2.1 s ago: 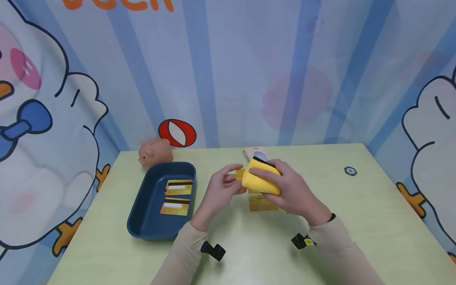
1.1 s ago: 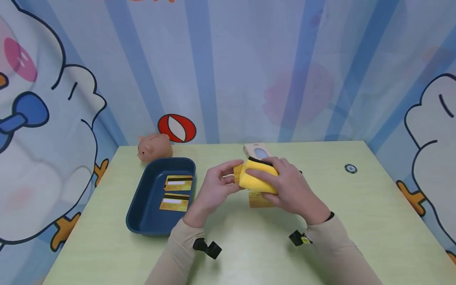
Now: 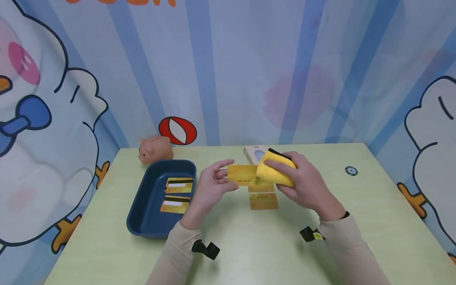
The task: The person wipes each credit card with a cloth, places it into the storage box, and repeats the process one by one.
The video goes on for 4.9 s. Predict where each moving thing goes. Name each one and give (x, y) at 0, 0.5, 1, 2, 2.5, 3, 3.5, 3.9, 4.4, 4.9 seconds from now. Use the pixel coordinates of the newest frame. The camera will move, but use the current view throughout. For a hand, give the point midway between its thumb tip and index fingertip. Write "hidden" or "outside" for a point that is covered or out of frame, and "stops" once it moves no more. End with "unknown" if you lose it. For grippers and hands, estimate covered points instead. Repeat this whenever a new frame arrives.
yellow cloth with black edge: (276, 169) (277, 167) (275, 168) (272, 171) (260, 178) (254, 182) (257, 180) (262, 178) (268, 175) (273, 171)
gold credit card: (243, 175) (247, 178) (248, 177) (249, 176) (246, 176) (243, 177) (239, 177) (241, 176) (240, 173) (221, 169)
left hand: (235, 169) (238, 172) (240, 173) (243, 172) (248, 173) (250, 175) (246, 174) (242, 171) (235, 167) (215, 162)
right hand: (268, 170) (269, 169) (268, 170) (264, 173) (253, 180) (246, 186) (250, 183) (255, 180) (262, 176) (265, 172)

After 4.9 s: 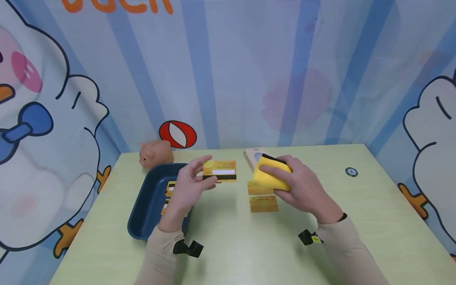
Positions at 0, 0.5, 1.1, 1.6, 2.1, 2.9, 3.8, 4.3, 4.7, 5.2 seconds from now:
yellow cloth with black edge: (272, 173) (273, 171) (274, 171) (275, 170) (279, 168) stops
gold credit card: (220, 172) (170, 184) (175, 206) stops
left hand: (215, 165) (172, 175) (174, 191) (173, 192) (186, 174) (255, 196) (254, 201) stops
right hand: (265, 175) (267, 174) (268, 173) (268, 172) (271, 171) stops

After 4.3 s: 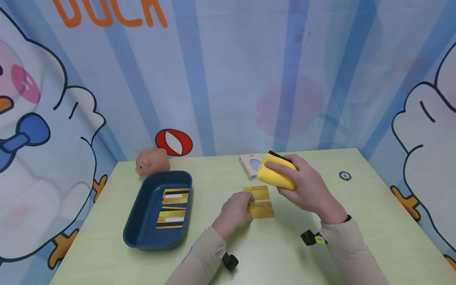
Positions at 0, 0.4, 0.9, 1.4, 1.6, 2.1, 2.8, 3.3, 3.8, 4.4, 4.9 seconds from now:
yellow cloth with black edge: (276, 171) (276, 171) (275, 172) (264, 179) (255, 186) (252, 187) (263, 181) (271, 174) (273, 172) (271, 174) (255, 182)
gold credit card: (261, 210) (260, 212) (259, 215) (253, 196) (247, 193) (233, 184) (238, 182) (239, 181) (239, 184) (243, 182) (237, 182)
left hand: (250, 206) (249, 208) (248, 208) (246, 189) (245, 183) (240, 179) (233, 175) (231, 173) (233, 179) (237, 181) (241, 179)
right hand: (269, 172) (268, 173) (268, 174) (257, 181) (249, 187) (246, 189) (256, 182) (264, 177) (265, 174) (263, 176) (247, 186)

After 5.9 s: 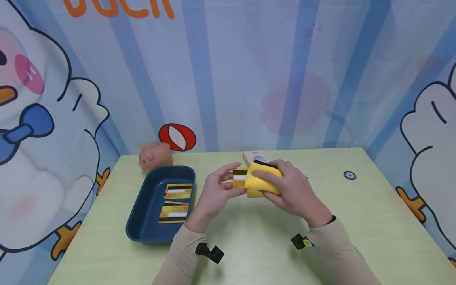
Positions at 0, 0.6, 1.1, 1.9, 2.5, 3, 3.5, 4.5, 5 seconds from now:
yellow cloth with black edge: (264, 178) (271, 173) (275, 171) (276, 171) (275, 171) (276, 171) (277, 170) stops
gold credit card: (241, 179) (242, 177) (236, 177) (183, 179) (168, 206) (167, 226) (166, 230) stops
left hand: (241, 173) (237, 172) (229, 173) (180, 175) (166, 200) (168, 217) (165, 217) (213, 179) (240, 180)
right hand: (255, 180) (261, 176) (265, 174) (264, 174) (265, 174) (265, 173) stops

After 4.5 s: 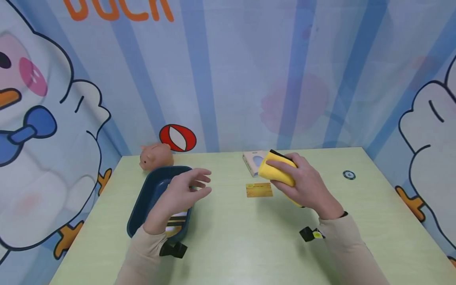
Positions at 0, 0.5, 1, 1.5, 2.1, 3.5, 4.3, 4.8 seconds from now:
yellow cloth with black edge: (277, 169) (278, 168) (279, 168) (279, 168) (279, 168) (278, 169) (257, 182) (258, 182)
left hand: (212, 179) (240, 180) (248, 184) (250, 183) (251, 184) (250, 182) (250, 180) (246, 175)
right hand: (267, 171) (267, 171) (268, 170) (268, 170) (268, 170) (267, 171) (250, 185) (250, 184)

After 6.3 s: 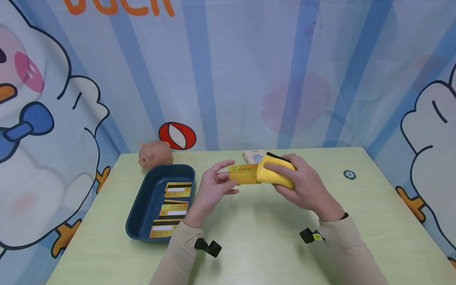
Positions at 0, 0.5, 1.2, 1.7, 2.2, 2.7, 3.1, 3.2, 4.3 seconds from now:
yellow cloth with black edge: (276, 171) (277, 170) (277, 170) (266, 177) (256, 183) (257, 180) (264, 176) (267, 175) (274, 171)
gold credit card: (244, 174) (244, 177) (243, 171) (243, 179) (243, 177) (243, 176) (243, 175) (244, 175) (208, 176)
left hand: (236, 169) (236, 173) (238, 171) (244, 174) (250, 177) (249, 174) (244, 171) (243, 170) (202, 167)
right hand: (266, 173) (268, 172) (267, 172) (257, 179) (246, 186) (249, 182) (255, 178) (257, 177) (262, 174)

